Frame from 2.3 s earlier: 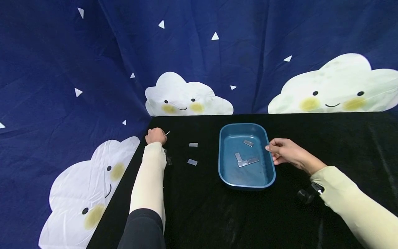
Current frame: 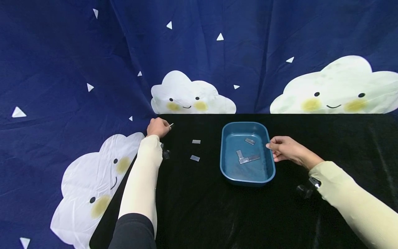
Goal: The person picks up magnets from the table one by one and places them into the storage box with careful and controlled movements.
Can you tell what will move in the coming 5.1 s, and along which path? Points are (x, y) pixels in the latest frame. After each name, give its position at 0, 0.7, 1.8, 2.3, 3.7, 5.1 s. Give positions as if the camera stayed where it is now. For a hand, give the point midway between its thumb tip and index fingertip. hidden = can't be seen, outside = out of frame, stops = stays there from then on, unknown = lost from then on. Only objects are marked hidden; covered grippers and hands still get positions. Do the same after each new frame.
small silver rectangular magnet: (171, 124) (188, 116) (220, 114) (236, 118) (234, 135) (234, 139)
left hand: (171, 127) (188, 120) (219, 117) (235, 120) (233, 133) (233, 137)

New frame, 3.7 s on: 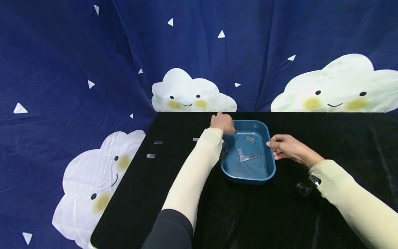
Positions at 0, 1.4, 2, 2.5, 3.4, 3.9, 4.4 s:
small silver rectangular magnet: (235, 133) (235, 137) (238, 132) (248, 148) stops
left hand: (233, 131) (234, 135) (236, 133) (233, 129) (229, 121) (217, 120) (199, 120)

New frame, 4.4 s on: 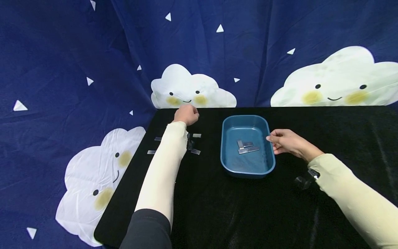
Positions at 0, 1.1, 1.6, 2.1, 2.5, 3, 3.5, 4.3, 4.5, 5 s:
small silver rectangular magnet: (158, 138) (158, 138) (158, 138) (158, 138) (159, 139) (159, 137) (158, 137) (158, 132) (158, 130) (164, 123)
left hand: (199, 117) (150, 139) (153, 138) (158, 138) (158, 139) (158, 139) (158, 139) (158, 134) (158, 133) (165, 126)

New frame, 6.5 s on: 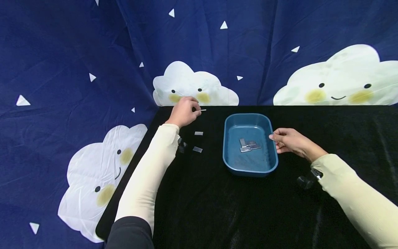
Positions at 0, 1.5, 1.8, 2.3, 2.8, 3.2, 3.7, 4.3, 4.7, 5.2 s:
small silver rectangular magnet: (203, 110) (244, 116) (246, 120) (251, 123) (252, 126) (253, 129) (252, 133) (250, 137) stops
left hand: (202, 112) (243, 116) (244, 119) (250, 122) (250, 128) (249, 130) (250, 132) (248, 133) stops

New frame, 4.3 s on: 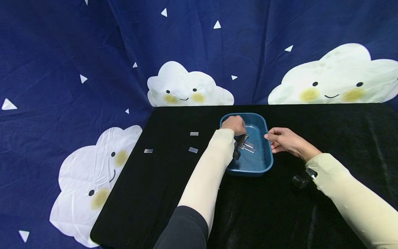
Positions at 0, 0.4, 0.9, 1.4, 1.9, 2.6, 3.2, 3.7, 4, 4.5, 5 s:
left hand: (243, 132) (242, 132) (242, 130) (242, 130) (245, 122) (224, 108) (206, 111) (191, 117) (187, 122) (193, 130) (194, 134)

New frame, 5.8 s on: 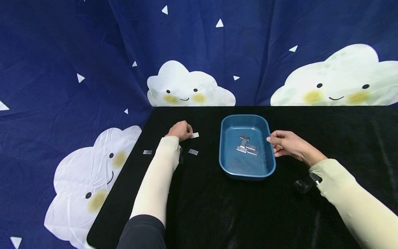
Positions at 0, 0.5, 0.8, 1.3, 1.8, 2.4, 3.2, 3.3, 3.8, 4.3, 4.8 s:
small silver rectangular magnet: (195, 135) (195, 134) (194, 134) (194, 135) (195, 129) (202, 121) (228, 118) (232, 121) (243, 124) (246, 127) (246, 129)
left hand: (193, 136) (194, 138) (193, 138) (193, 138) (194, 134) (200, 126) (225, 123) (229, 125) (240, 127) stops

